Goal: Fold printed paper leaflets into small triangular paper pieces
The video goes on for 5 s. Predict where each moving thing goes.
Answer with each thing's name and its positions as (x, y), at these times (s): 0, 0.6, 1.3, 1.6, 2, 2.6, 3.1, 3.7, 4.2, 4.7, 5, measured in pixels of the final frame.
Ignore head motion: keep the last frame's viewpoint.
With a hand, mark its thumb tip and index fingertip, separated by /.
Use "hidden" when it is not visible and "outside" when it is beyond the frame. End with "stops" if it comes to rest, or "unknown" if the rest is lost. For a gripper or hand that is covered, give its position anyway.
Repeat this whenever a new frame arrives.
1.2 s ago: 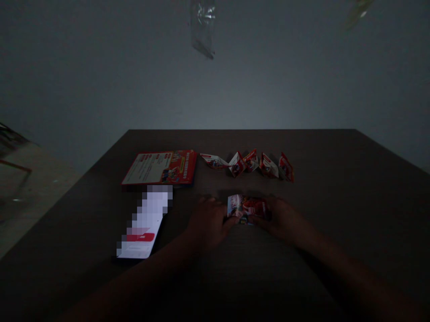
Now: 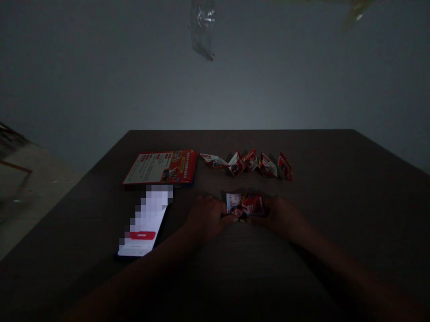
partly folded red and blue leaflet: (243, 207) (243, 209) (240, 208) (239, 208) (240, 209) (239, 207) (239, 195) (240, 210) (239, 217) (240, 210) (241, 209)
left hand: (238, 218)/(224, 221) (238, 219)/(224, 223) (236, 220)/(222, 222) (231, 219)/(215, 224) (224, 220)/(212, 225) (225, 211)/(220, 208) (227, 209)/(228, 209) (229, 216)/(231, 211) (228, 214)/(228, 217) stops
right hand: (251, 218)/(259, 217) (265, 220)/(273, 224) (247, 220)/(251, 222) (248, 220)/(252, 221) (250, 220)/(254, 222) (250, 221)/(253, 221) (254, 208)/(253, 202) (249, 227)/(247, 230) (247, 239)/(239, 229) (249, 224)/(240, 225) (249, 216)/(248, 222)

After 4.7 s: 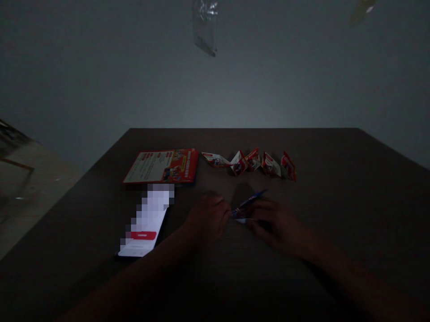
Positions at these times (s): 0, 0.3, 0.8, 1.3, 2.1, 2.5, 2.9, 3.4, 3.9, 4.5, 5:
partly folded red and blue leaflet: (242, 210) (243, 210) (247, 203) (249, 203) stops
left hand: (229, 212)/(228, 215) (229, 212)/(229, 215) (242, 228)/(248, 213) (247, 233)/(251, 214) (246, 230)/(248, 208) (246, 229)/(246, 208) (245, 227)/(243, 207) (245, 227)/(240, 206) (245, 227)/(241, 206) (245, 228)/(244, 206) (249, 234)/(250, 208)
right hand: (252, 225)/(243, 225) (252, 217)/(251, 222) (256, 206)/(255, 214) (257, 208)/(257, 216) (259, 206)/(260, 214) stops

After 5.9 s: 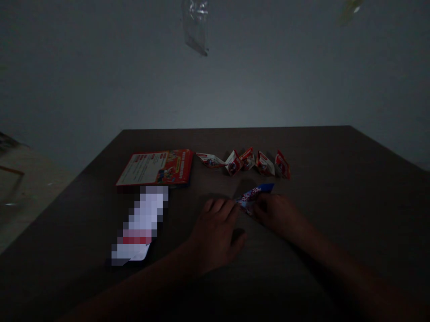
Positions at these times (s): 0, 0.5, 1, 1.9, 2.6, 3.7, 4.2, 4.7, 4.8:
partly folded red and blue leaflet: (245, 201) (245, 202) (245, 202) (250, 206) (251, 220) (246, 221) stops
left hand: (247, 234)/(244, 208) (247, 236)/(247, 212) (249, 238)/(248, 212) (246, 235)/(245, 212) (248, 236)/(247, 221) (236, 227)/(248, 218) (246, 242)/(247, 219) stops
right hand: (256, 206)/(257, 212) (256, 206)/(256, 211) (255, 206)/(257, 213) (265, 227)/(271, 223) (258, 203)/(255, 201) (257, 212)/(251, 213) (256, 231)/(244, 215) (255, 238)/(243, 214) (254, 237)/(243, 215)

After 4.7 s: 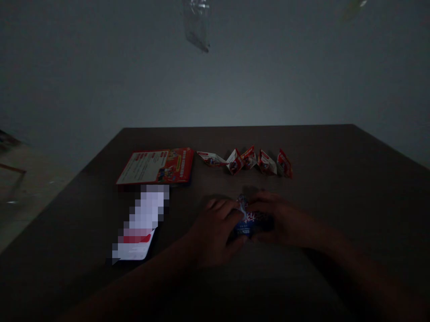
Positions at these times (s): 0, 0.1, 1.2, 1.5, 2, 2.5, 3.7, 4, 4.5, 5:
left hand: (245, 239)/(248, 218) (245, 240)/(248, 218) (243, 233)/(249, 221) (244, 236)/(248, 220) (245, 241)/(248, 218) (243, 233)/(247, 221) (243, 233)/(247, 218) (243, 232)/(247, 220) (243, 231)/(248, 219) (243, 236)/(247, 218)
right hand: (256, 238)/(244, 214) (256, 236)/(244, 215) (255, 237)/(245, 223) (256, 237)/(246, 224) (259, 237)/(244, 217) stops

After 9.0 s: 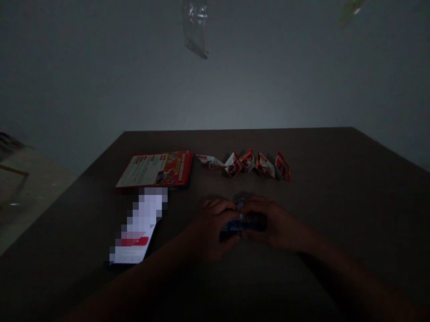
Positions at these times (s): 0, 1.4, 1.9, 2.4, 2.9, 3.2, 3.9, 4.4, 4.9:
left hand: (236, 238)/(244, 218) (242, 226)/(244, 226) (242, 224)/(238, 227) (245, 222)/(237, 224) (242, 223)/(230, 223) (236, 223)/(221, 222) (221, 223)/(216, 224) (218, 219)/(225, 218) (236, 230)/(242, 218)
right hand: (245, 235)/(238, 218) (254, 228)/(248, 227) (257, 226)/(255, 229) (251, 222)/(255, 226) (254, 221)/(261, 224) (258, 219)/(265, 223) (276, 220)/(277, 225) (278, 219)/(268, 209) (263, 217)/(258, 210)

